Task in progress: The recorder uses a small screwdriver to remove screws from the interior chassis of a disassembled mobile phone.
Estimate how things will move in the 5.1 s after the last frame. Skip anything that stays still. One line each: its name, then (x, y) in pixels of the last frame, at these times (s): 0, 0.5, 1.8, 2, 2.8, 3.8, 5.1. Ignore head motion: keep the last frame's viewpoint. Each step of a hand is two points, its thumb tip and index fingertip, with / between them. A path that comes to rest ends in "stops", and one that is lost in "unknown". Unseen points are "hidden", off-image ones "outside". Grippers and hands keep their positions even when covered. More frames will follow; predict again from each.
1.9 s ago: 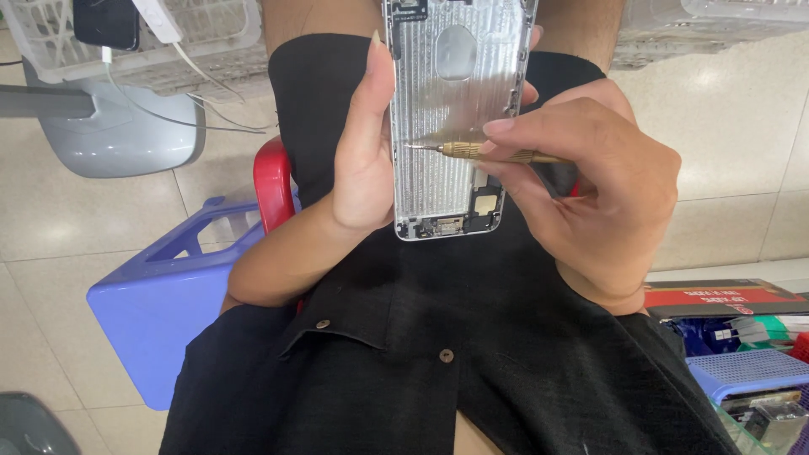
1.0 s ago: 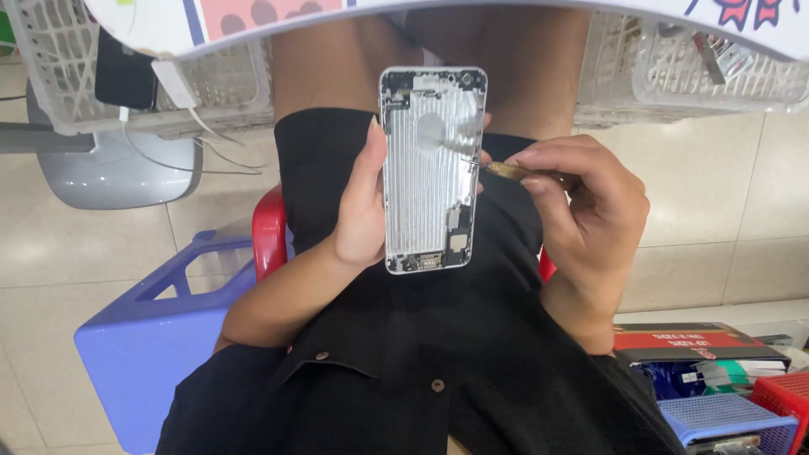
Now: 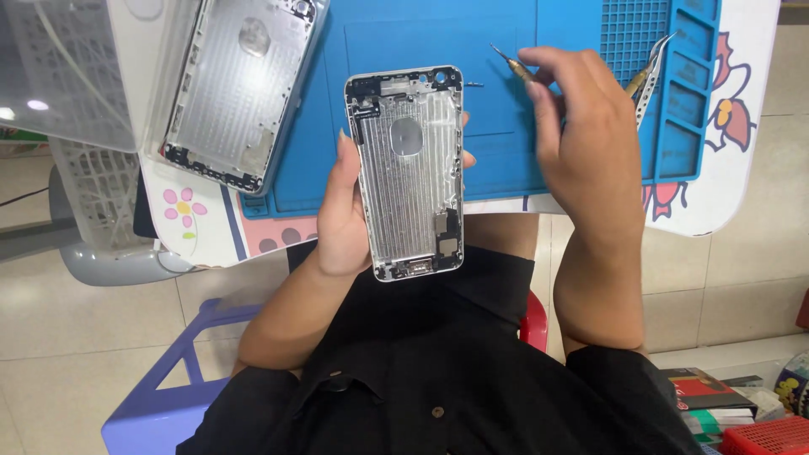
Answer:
silver ribbed phone chassis with black components: (410, 174) (408, 165) (402, 162) (403, 162) (423, 311) (410, 346) (418, 317)
small brass screwdriver: (526, 76) (507, 77) (541, 97) (536, 150) (521, 307) (433, 397) (428, 362)
left hand: (338, 131)/(437, 105) (339, 118)/(434, 98) (332, 119)/(423, 93) (337, 120)/(428, 99) (369, 271)/(449, 255) (347, 314)/(426, 322) (358, 296)/(436, 276)
right hand: (538, 88)/(530, 62) (524, 97)/(501, 59) (538, 102)/(532, 59) (530, 156)/(536, 129) (526, 308)/(532, 298) (446, 395)/(436, 394) (437, 364)/(429, 361)

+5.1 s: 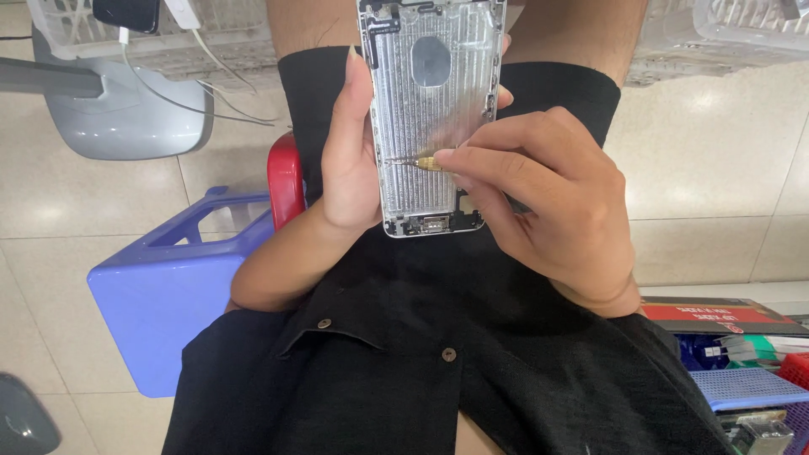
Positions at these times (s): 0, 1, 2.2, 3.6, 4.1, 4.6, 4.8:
silver ribbed phone chassis with black components: (431, 107) (429, 107) (429, 108) (420, 104) (415, 99) (421, 102) (423, 102)
left hand: (344, 56)/(463, 44) (344, 56)/(461, 42) (341, 61)/(456, 60) (333, 64)/(446, 43) (324, 59)/(437, 52) (331, 65)/(445, 51) (335, 61)/(448, 50)
right hand: (454, 175)/(444, 154) (452, 175)/(443, 158) (449, 176)/(433, 146) (433, 167)/(424, 97) (434, 161)/(420, 114) (434, 179)/(424, 124) (438, 169)/(425, 135)

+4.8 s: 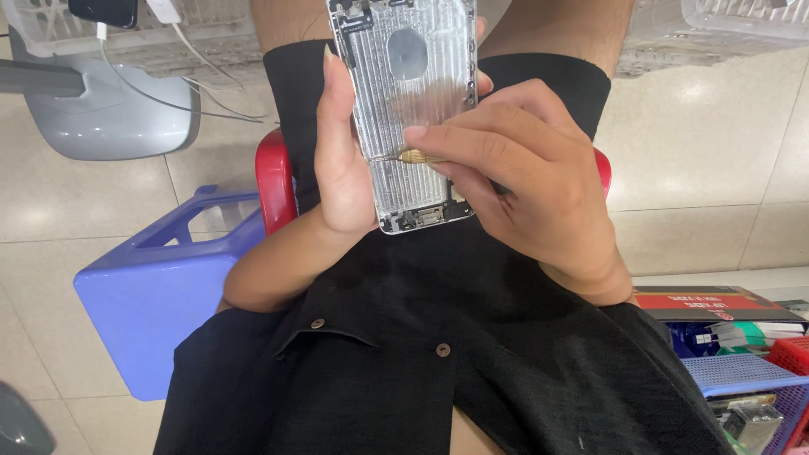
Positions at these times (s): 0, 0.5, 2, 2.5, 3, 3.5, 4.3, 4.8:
silver ribbed phone chassis with black components: (412, 99) (411, 100) (415, 105) (416, 138) outside outside outside outside
small brass screwdriver: (427, 157) (442, 152) (451, 161) (518, 145) outside outside hidden hidden
left hand: (320, 57)/(436, 45) (319, 52)/(443, 27) (322, 52)/(450, 25) (332, 71)/(449, 48) outside outside outside outside
right hand: (428, 167)/(414, 134) (441, 167)/(449, 126) (451, 166)/(458, 128) (502, 156)/(503, 111) outside outside outside outside

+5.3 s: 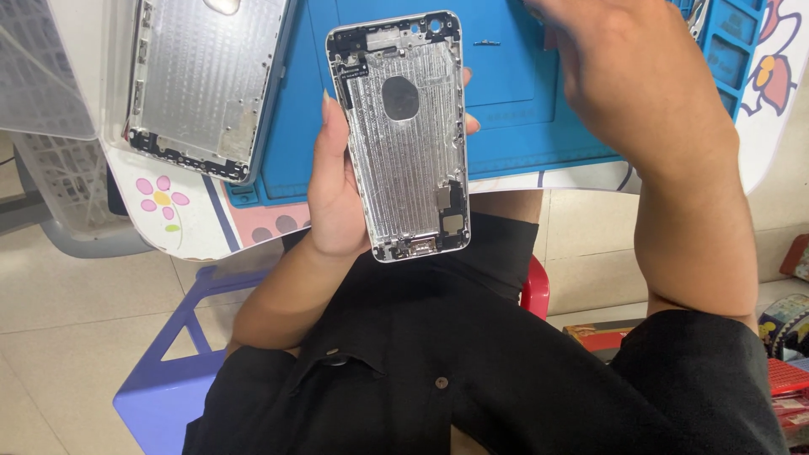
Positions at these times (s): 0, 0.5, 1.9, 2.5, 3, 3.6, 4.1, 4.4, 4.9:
small brass screwdriver: hidden hidden (546, 21) (547, 16) hidden hidden (554, 94) (461, 213) (427, 246)
right hand: (581, 27)/(539, 7) (565, 36)/outside (584, 26)/(571, 27) (575, 35)/(576, 16) (579, 37)/(568, 27) (577, 28)/(545, 3) (510, 107)/(514, 88) (446, 221)/(436, 197) (435, 249)/(421, 227)

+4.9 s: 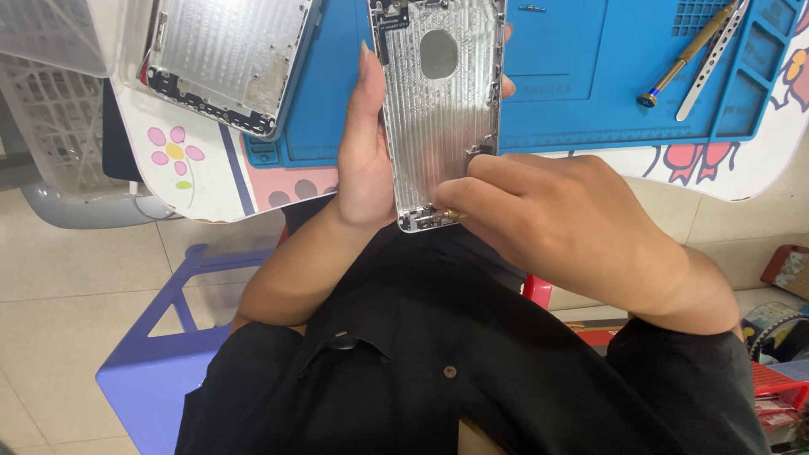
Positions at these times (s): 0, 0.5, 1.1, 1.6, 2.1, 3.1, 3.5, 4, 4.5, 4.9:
silver ribbed phone chassis with black components: (441, 101) (434, 92) (435, 90) (437, 85) (437, 84) (459, 89) (497, 108) outside outside outside
small brass screwdriver: (453, 215) (449, 194) outside hidden hidden (563, 160) (624, 177) (748, 79) (731, 50) (624, 105)
left hand: (359, 54)/(465, 42) (350, 44)/(459, 40) (352, 31)/(461, 22) (356, 24)/(471, 5) (358, 27)/(473, 8) (387, 30)/(495, 42) (429, 72)/(496, 54) (515, 157)/(551, 144) (518, 192)/(551, 159) (391, 118)/(298, 7)
right hand: (459, 218)/(447, 194) (439, 216)/(452, 186) outside unknown

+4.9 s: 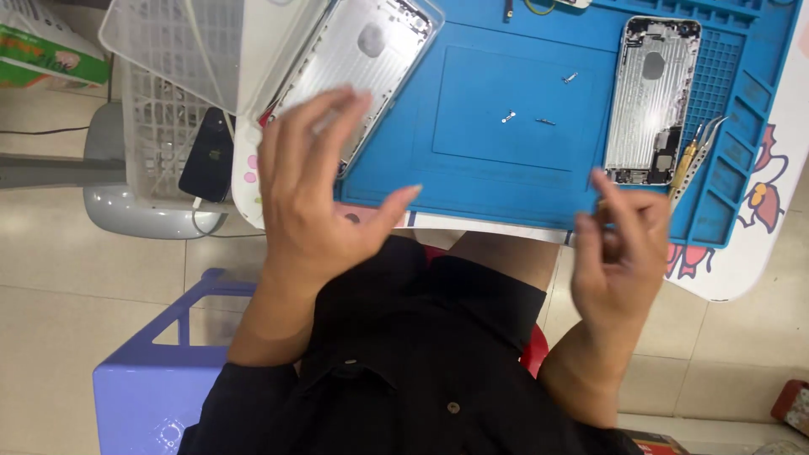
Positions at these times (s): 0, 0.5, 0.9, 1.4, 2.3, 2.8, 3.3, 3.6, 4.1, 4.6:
bare silver phone chassis: (353, 73) (358, 67) (361, 71) (396, 184) (473, 353) (468, 395) (501, 435) (498, 415) (507, 413) (517, 406)
small brass screwdriver: (604, 215) (487, 232) (505, 237) (529, 199) (568, 301) (651, 356) outside outside outside outside
left hand: (422, 193)/(376, 115) (390, 140)/(283, 32) (385, 142)/(280, 30) (403, 245)/(313, 143) (445, 321)/(509, 333) (449, 336)/(527, 375) (469, 381)/(546, 410) (463, 372)/(521, 378) (474, 364)/(528, 375) (478, 358)/(532, 370)
right hand: (577, 216)/(594, 182) (462, 227)/(466, 205) (475, 226)/(478, 204) (515, 208)/(527, 195) (559, 302)/(539, 280) (642, 367)/(648, 352) outside outside outside (521, 448)/outside

